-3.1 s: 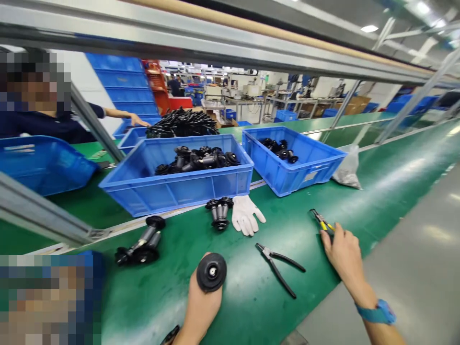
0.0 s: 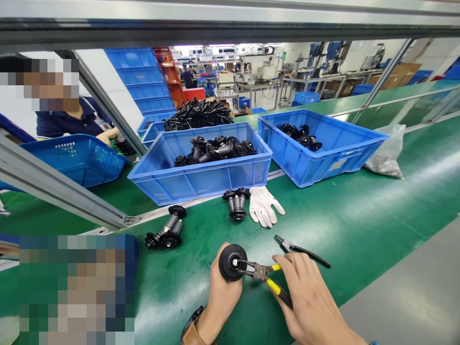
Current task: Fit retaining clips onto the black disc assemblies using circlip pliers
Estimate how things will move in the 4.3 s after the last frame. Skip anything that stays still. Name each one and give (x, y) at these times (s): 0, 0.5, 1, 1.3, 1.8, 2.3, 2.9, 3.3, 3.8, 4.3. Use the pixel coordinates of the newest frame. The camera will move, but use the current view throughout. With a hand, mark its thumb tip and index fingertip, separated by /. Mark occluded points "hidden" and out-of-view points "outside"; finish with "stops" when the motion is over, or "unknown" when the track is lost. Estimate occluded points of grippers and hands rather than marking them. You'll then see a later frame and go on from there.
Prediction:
left hand: (240, 264)/(241, 262) (240, 265)/(241, 265) (240, 264)/(240, 263) (240, 265)/(241, 264) (241, 266)/(242, 264) (240, 262)/(241, 258) (248, 261)/(242, 261) (246, 270)/(245, 272) stops
right hand: (284, 286)/(273, 261) (287, 284)/(274, 260) (285, 278)/(274, 263) (287, 277)/(274, 257) (287, 280)/(276, 265) (284, 280)/(275, 273) (285, 286)/(275, 263) (283, 291)/(274, 274) (286, 286)/(277, 273) (289, 282)/(279, 271)

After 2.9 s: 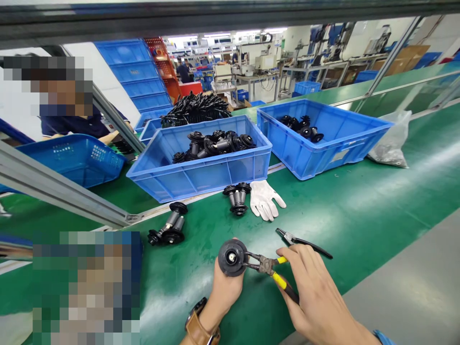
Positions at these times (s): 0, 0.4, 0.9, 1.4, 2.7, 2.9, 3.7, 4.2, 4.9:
left hand: (250, 255)/(243, 254) (248, 263)/(246, 266) (245, 263)/(245, 265) (244, 262)/(244, 263) (241, 262)/(241, 262) stops
right hand: (287, 277)/(276, 256) (285, 283)/(275, 266) (288, 278)/(278, 266) (290, 274)/(280, 263) (294, 281)/(284, 276) (294, 283)/(284, 276) (287, 272)/(276, 256) (288, 274)/(276, 255) (289, 273)/(282, 275)

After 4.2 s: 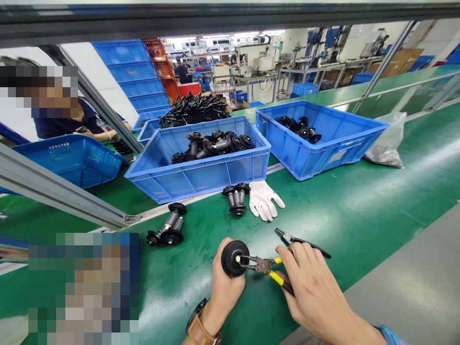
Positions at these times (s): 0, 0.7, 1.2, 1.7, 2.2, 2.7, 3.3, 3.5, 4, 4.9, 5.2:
black-handled circlip pliers: (292, 241) (292, 241) (292, 241) (292, 241) (293, 243) (279, 269) (270, 265) (270, 265) (268, 266) stops
yellow-handled circlip pliers: (270, 267) (269, 272) (328, 217) (335, 216) stops
left hand: (242, 261)/(242, 261) (242, 261)/(241, 261) (250, 257)/(244, 250) unknown
right hand: (287, 273)/(276, 255) (288, 273)/(282, 275) (321, 227)/(332, 218) (329, 223)/(345, 213) (295, 255)/(297, 238) (290, 272)/(281, 264) (282, 267)/(273, 258) (284, 266)/(274, 259) (284, 265)/(276, 267) (284, 273)/(274, 270) (284, 273)/(273, 269)

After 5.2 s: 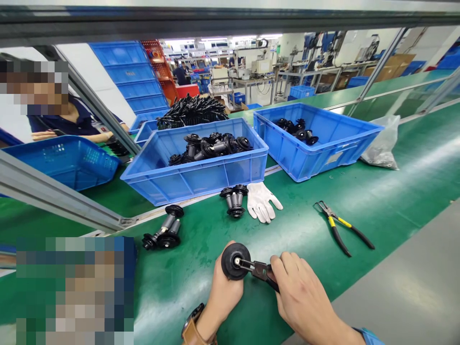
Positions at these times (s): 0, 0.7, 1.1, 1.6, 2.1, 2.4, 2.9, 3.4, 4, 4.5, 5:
black-handled circlip pliers: (264, 272) (301, 242) stops
yellow-handled circlip pliers: (335, 218) (333, 218) (331, 241) (327, 250) (347, 257) (286, 281) (274, 273) (272, 275) (275, 275) (273, 277) (273, 281)
left hand: (243, 262)/(237, 247) (249, 263)/(242, 250) (249, 262)/(241, 251) (248, 262)/(238, 248) (248, 267)/(245, 266) (242, 268)/(244, 268) (240, 266)/(245, 266) (241, 266)/(243, 267) (243, 261)/(241, 258) (252, 262)/(246, 266) (247, 266)/(244, 272)
right hand: (282, 275)/(272, 272) (319, 235)/(335, 218) (343, 227)/(342, 213) (332, 265)/(332, 238) (340, 268)/(334, 245) (304, 287)/(284, 271) (288, 279)/(272, 261) (285, 282)/(272, 266) (286, 283)/(271, 263) (282, 285)/(271, 272) (287, 289)/(273, 275)

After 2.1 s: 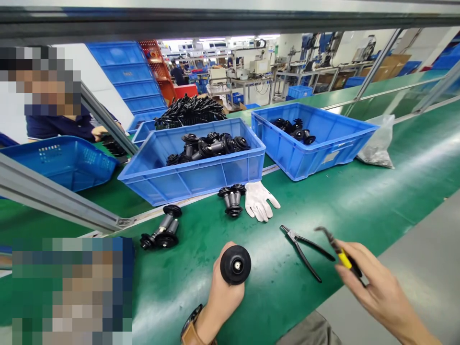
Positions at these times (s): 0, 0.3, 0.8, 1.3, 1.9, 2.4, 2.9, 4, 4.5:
yellow-handled circlip pliers: (341, 253) (281, 278) (270, 270) (268, 272) (270, 272) (268, 274) (269, 279) (268, 273) (268, 271)
left hand: (245, 266)/(242, 265) (239, 266)/(240, 266) (237, 265)/(242, 265) (238, 265)/(240, 266) (240, 260)/(238, 256) (248, 260)/(243, 264) (243, 265)/(241, 270) (239, 263)/(241, 263) unknown
right hand: (335, 265)/(329, 242) (300, 284)/(280, 269) (284, 276)/(269, 259) (282, 279)/(269, 264) (282, 280)/(267, 261) (278, 282)/(267, 270) (283, 287)/(269, 273) (287, 284)/(274, 273) (269, 273)/(268, 275)

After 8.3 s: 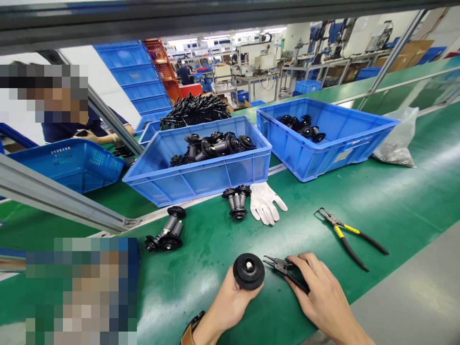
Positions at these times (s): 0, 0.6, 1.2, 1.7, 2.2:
black disc assembly: (249, 271) (249, 271) (186, 210) (175, 150) hidden
black-handled circlip pliers: (285, 268) (285, 268) (284, 253) stops
left hand: (263, 281)/(255, 271) (262, 282)/(255, 268) (194, 206)/(189, 202) (178, 148)/(171, 145) (178, 225)/(173, 223)

